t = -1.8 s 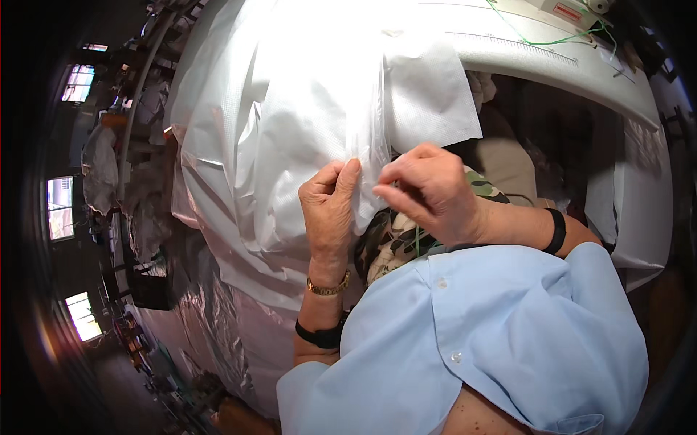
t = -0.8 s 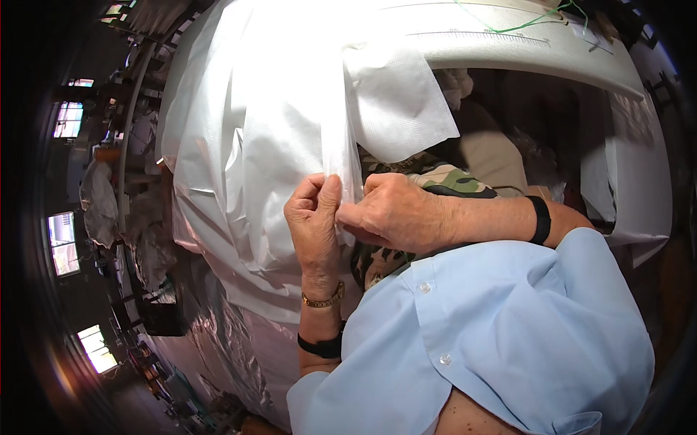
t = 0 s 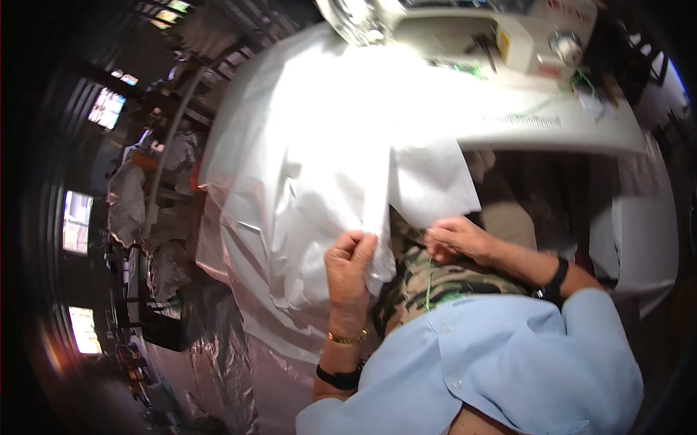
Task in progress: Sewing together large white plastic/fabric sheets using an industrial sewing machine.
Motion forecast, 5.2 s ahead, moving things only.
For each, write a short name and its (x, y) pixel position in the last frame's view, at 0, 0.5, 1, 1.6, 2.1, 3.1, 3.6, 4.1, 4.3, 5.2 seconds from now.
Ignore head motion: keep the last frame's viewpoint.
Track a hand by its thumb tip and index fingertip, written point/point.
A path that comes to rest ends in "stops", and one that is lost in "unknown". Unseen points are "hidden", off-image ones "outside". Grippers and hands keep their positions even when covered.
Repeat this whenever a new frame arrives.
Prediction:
large white plastic sheet: (310, 190) (272, 196) (277, 199) (297, 168) (285, 174) (300, 226) (300, 234) (297, 234) (294, 230) (294, 165)
left hand: (372, 237)/(375, 236) (394, 231)/(398, 234) (395, 240)/(400, 234) (365, 238)/(365, 246) (348, 230)/(342, 235) (399, 253)/(399, 257) (391, 257)/(373, 233) (387, 245)/(379, 229) (385, 248)/(382, 230) (390, 233)/(382, 240)
right hand: (430, 230)/(428, 242) (436, 224)/(441, 223) (408, 253)/(400, 243) (402, 248)/(395, 228) (309, 271)/(300, 263) (407, 241)/(403, 239) (398, 244)/(398, 234) (388, 215)/(389, 203) (391, 203)/(390, 181) (377, 138)/(375, 99)

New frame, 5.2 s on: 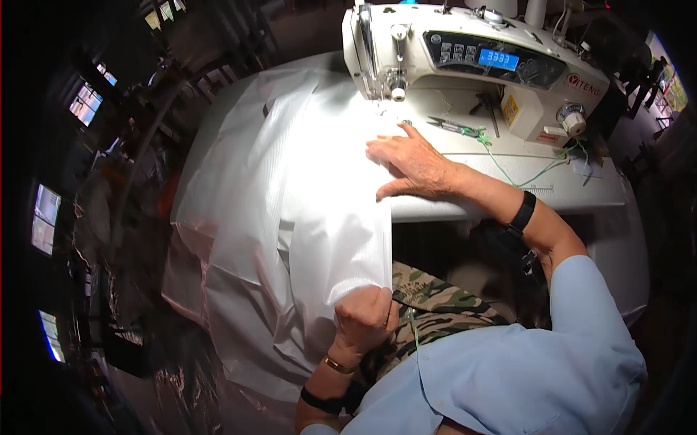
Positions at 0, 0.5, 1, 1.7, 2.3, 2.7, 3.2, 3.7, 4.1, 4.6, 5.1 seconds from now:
large white plastic sheet: (289, 223) (279, 210) (276, 221) (282, 216) (285, 210) (287, 208) (307, 175) (305, 171) (305, 162) (299, 162) (297, 154)
left hand: (389, 298)/(382, 306) (386, 260)/(380, 267) (391, 259)/(390, 260) (398, 257)/(395, 258) (395, 259)/(393, 256) (392, 251)/(388, 254) (376, 240)/(375, 233) (396, 269)/(391, 257) (352, 228)/(340, 215) (402, 332)/(399, 317) (389, 248)/(370, 240)
right hand: (379, 200)/(377, 155) (383, 199)/(370, 146) (388, 169)/(388, 151) (386, 140)/(385, 134) (381, 147)/(385, 137) (383, 167)/(383, 144) (387, 220)/(389, 209) (383, 221)/(394, 217) (380, 218)/(392, 215) (378, 215)/(384, 208) (377, 218)/(384, 211)

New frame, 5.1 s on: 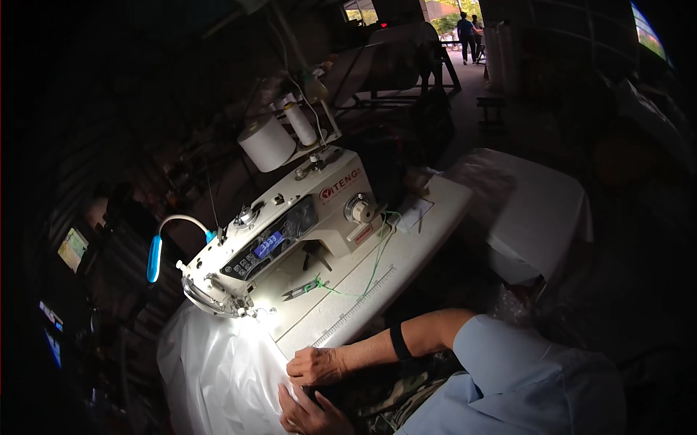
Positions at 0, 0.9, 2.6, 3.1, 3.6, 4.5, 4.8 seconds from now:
large white plastic sheet: (223, 375) (254, 426) (236, 417) (232, 408) stops
left hand: (321, 396)/(305, 400) (329, 410)/(314, 400) (278, 355)/(277, 361) (280, 358)/(279, 356) (278, 361)/(277, 357) (275, 349)/(273, 346) (269, 343)/(270, 343)
right hand: (303, 382)/(303, 375) (298, 369)/(294, 365) (278, 344)/(269, 329) (278, 338)/(271, 337) (278, 342)/(275, 339) (283, 338)/(274, 332) (280, 339)/(272, 332)

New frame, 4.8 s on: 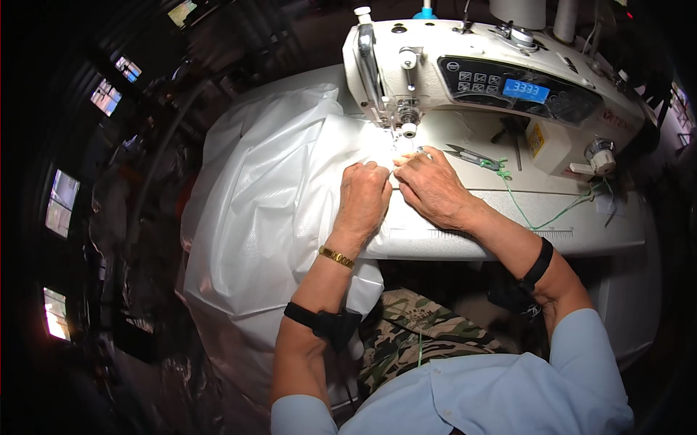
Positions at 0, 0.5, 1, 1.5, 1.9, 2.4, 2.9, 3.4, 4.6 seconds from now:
large white plastic sheet: (272, 223) (276, 219) (272, 224) (294, 227) (295, 220) (291, 260) (282, 261) (272, 265) (228, 284)
left hand: (385, 179)/(385, 180) (385, 178)/(385, 177) (386, 174)/(385, 176) (253, 162)/(244, 138) (267, 186)/(260, 187) (164, 274)/(162, 268) (403, 365)/(405, 345) (321, 364)/(315, 348) unknown
right hand: (404, 186)/(399, 171) (401, 188)/(399, 169) (403, 186)/(400, 168) (413, 192)/(408, 174) (394, 191)/(390, 179) (421, 175)/(419, 166) (362, 306)/(383, 304) (289, 343)/(276, 307) (339, 301)/(332, 288)

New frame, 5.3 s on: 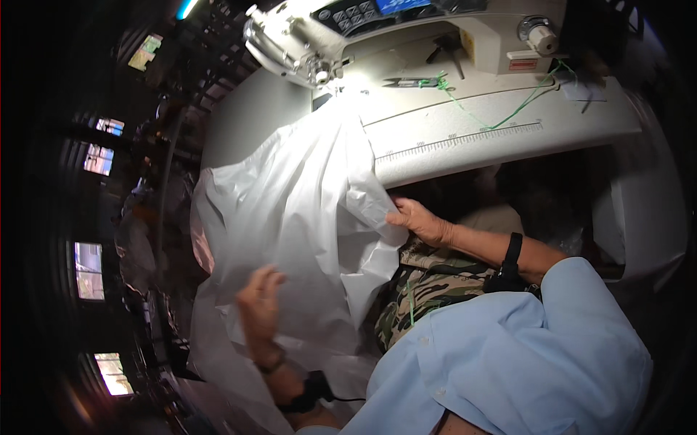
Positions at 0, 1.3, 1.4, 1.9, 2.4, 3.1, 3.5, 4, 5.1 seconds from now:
large white plastic sheet: (289, 250) (307, 266) (309, 265) (296, 269) (298, 272) (297, 269) (300, 269) (299, 270) (294, 283)
left hand: (277, 283)/(274, 274) (355, 303)/(347, 299) (343, 294)/(335, 292) (304, 349)/(295, 335) (327, 347)/(328, 334) (335, 291)/(334, 279) (362, 281)/(351, 272) (315, 272)/(323, 267) (337, 269)/(326, 267)
right hand: (381, 228)/(374, 224) (432, 259)/(455, 241) (413, 264)/(434, 244) (377, 277)/(374, 265) (364, 335)/(374, 338) (360, 229)/(357, 220) (364, 315)/(373, 310) (373, 231)/(373, 225) (376, 286)/(378, 282)

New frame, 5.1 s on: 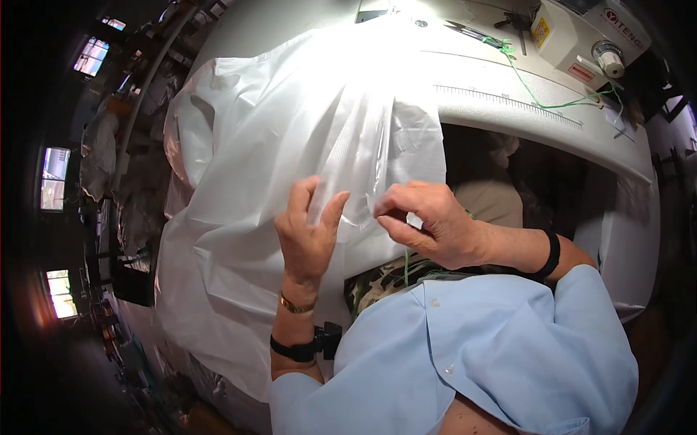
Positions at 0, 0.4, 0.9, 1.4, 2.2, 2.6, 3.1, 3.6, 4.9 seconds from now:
large white plastic sheet: (283, 196) (282, 189) (289, 171) (296, 168) (292, 174) (283, 162) (265, 154) (264, 152) (274, 147)
left hand: (338, 193)/(324, 187) (358, 207)/(363, 203) (336, 190)/(339, 194) (384, 193)/(381, 192) (409, 200)/(399, 207) (395, 182)/(385, 185) (326, 38)/(327, 34) (370, 32)/(373, 28) (393, 44)/(390, 48)
right hand: (386, 222)/(389, 219) (367, 233)/(371, 223) (364, 232)/(356, 219) (373, 223)/(383, 214) (412, 240)/(416, 230) (416, 138)/(404, 127) (408, 146)/(417, 139) (410, 151)/(416, 140) (404, 154)/(410, 146)

